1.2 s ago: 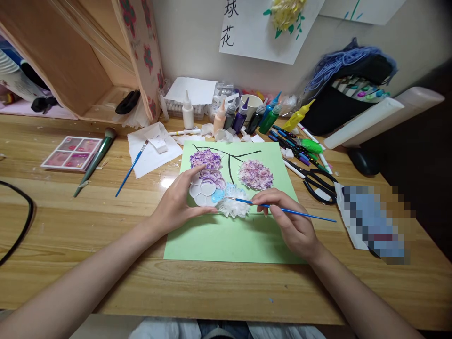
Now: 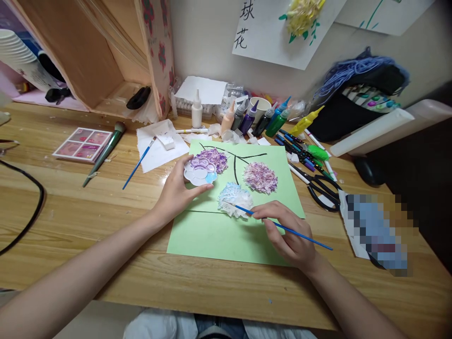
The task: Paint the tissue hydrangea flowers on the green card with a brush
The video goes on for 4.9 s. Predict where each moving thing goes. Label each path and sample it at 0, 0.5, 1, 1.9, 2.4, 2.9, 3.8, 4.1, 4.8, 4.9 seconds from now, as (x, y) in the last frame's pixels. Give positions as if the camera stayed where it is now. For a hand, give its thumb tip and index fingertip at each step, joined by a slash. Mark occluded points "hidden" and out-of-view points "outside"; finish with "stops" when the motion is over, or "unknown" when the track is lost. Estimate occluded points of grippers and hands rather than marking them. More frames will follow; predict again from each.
white flower-shaped paint palette: (201, 171) (201, 172) (201, 172) (205, 179) (210, 185) (199, 172) stops
thin blue paintbrush: (281, 226) (286, 223) (274, 234) (284, 221) (277, 217) (295, 211) (286, 215) (288, 215) (296, 212) (293, 213)
left hand: (212, 185)/(196, 157) (212, 185)/(196, 157) (212, 186)/(197, 157) (216, 195)/(203, 157) (219, 204)/(212, 161) (210, 186)/(195, 154) stops
right hand: (266, 219)/(255, 220) (268, 217)/(256, 217) (256, 223)/(242, 223) (268, 216)/(259, 211) (262, 213)/(252, 208) (279, 205)/(271, 206) (274, 209)/(266, 212) (274, 209)/(266, 212) (281, 206)/(271, 209) (279, 207)/(270, 211)

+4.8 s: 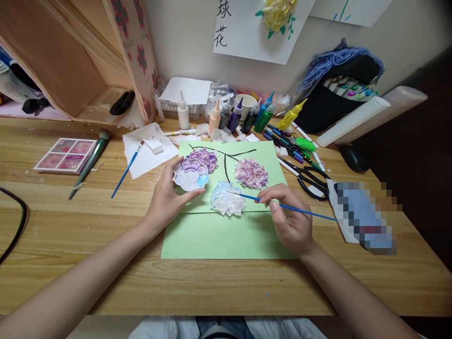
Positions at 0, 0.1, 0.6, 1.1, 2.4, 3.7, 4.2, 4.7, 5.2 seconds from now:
white flower-shaped paint palette: (191, 175) (191, 175) (191, 175) (191, 176) (192, 177) (203, 187) (203, 187) (202, 187) (197, 182)
thin blue paintbrush: (284, 206) (281, 207) (286, 204) (282, 205) (292, 199) (268, 212) (270, 213) (272, 212) (293, 206)
left hand: (202, 188)/(185, 158) (203, 189)/(186, 158) (203, 188)/(186, 158) (202, 187)/(185, 158) (203, 188)/(186, 158) (211, 208)/(202, 164) (211, 207)/(202, 164) (211, 207)/(201, 164) (208, 196)/(194, 161)
right hand: (269, 201)/(260, 205) (268, 202)/(259, 207) (271, 200)/(263, 204) (268, 200)/(261, 205) (276, 194)/(268, 201) (257, 210)/(247, 210) (259, 210)/(249, 210) (261, 209)/(251, 209) (278, 201)/(272, 209)

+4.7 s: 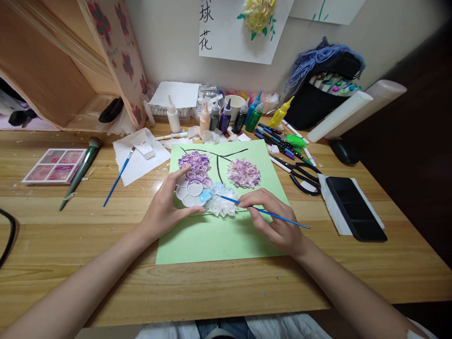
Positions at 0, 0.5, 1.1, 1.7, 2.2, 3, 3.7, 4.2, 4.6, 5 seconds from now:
thin blue paintbrush: (262, 211) (282, 204) (277, 204) (281, 204) (279, 205) (277, 202) (274, 203) (273, 202) (279, 204) (277, 203)
left hand: (204, 210)/(191, 167) (201, 199)/(185, 165) stops
right hand: (251, 209)/(241, 210) (268, 200)/(262, 208) (264, 200)/(259, 208) stops

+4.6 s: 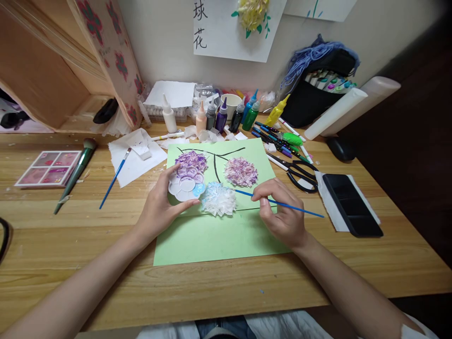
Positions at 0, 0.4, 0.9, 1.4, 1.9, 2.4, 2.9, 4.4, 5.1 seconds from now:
white flower-shaped paint palette: (186, 185) (187, 185) (192, 192) (193, 196) (193, 194) (185, 186) (186, 186) (192, 193) (187, 188)
thin blue paintbrush: (275, 202) (273, 202) (273, 204) (258, 215) (267, 206) (285, 193) (277, 197) (264, 205) (280, 194)
left hand: (197, 198)/(181, 165) (197, 198)/(181, 166) (202, 211)/(187, 168) (203, 217)/(191, 171) (202, 214)/(189, 169) (198, 201)/(180, 166) (196, 199)/(180, 166) (202, 212)/(188, 169) (199, 204)/(183, 165)
right hand: (261, 197)/(255, 204) (260, 198)/(254, 205) (263, 201)/(250, 202) (251, 211)/(238, 217) (258, 202)/(249, 207) (273, 189)/(264, 196) (266, 193)/(260, 203) (255, 203)/(246, 209) (273, 190)/(262, 201)

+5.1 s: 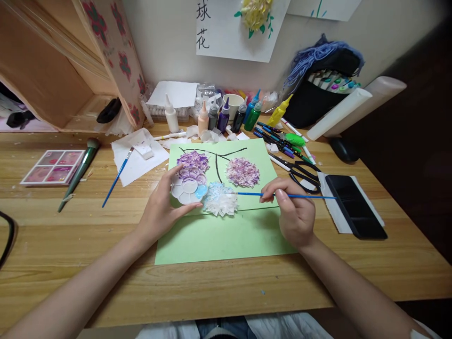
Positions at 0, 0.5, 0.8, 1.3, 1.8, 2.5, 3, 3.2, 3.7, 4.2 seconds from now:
thin blue paintbrush: (282, 195) (274, 206) (272, 208) (277, 204) (272, 201) (276, 190) (271, 192) (273, 189) (269, 191) (274, 190)
right hand: (276, 191)/(264, 201) (264, 200)/(256, 210) (265, 202)/(255, 211) (266, 200)/(256, 209) (266, 195)/(256, 206) (271, 184)/(261, 196) (269, 184)/(259, 196) (269, 183)/(259, 195) (267, 184)/(257, 194) (270, 182)/(261, 194)

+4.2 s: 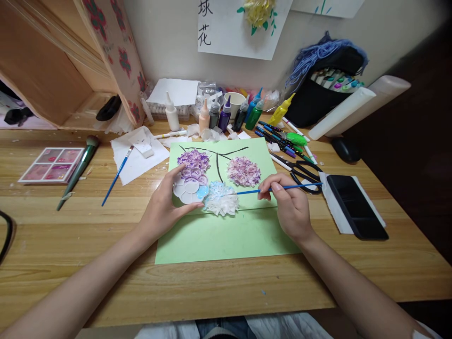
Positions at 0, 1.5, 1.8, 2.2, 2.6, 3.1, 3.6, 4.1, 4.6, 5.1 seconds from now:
thin blue paintbrush: (275, 189) (264, 202) (265, 200) (262, 205) (266, 202) (283, 193) (271, 203) (268, 202) (267, 201) (264, 204)
left hand: (201, 201)/(187, 165) (204, 209)/(190, 167) (204, 209)/(191, 168) (204, 210)/(191, 169) (203, 208)/(190, 167) (198, 196)/(181, 165) stops
right hand: (271, 181)/(262, 193) (258, 200)/(245, 206) (259, 198)/(247, 204) (256, 202)/(244, 208) (259, 200)/(248, 205) (277, 191)/(268, 193) (262, 200)/(259, 208) (259, 202)/(254, 208) stops

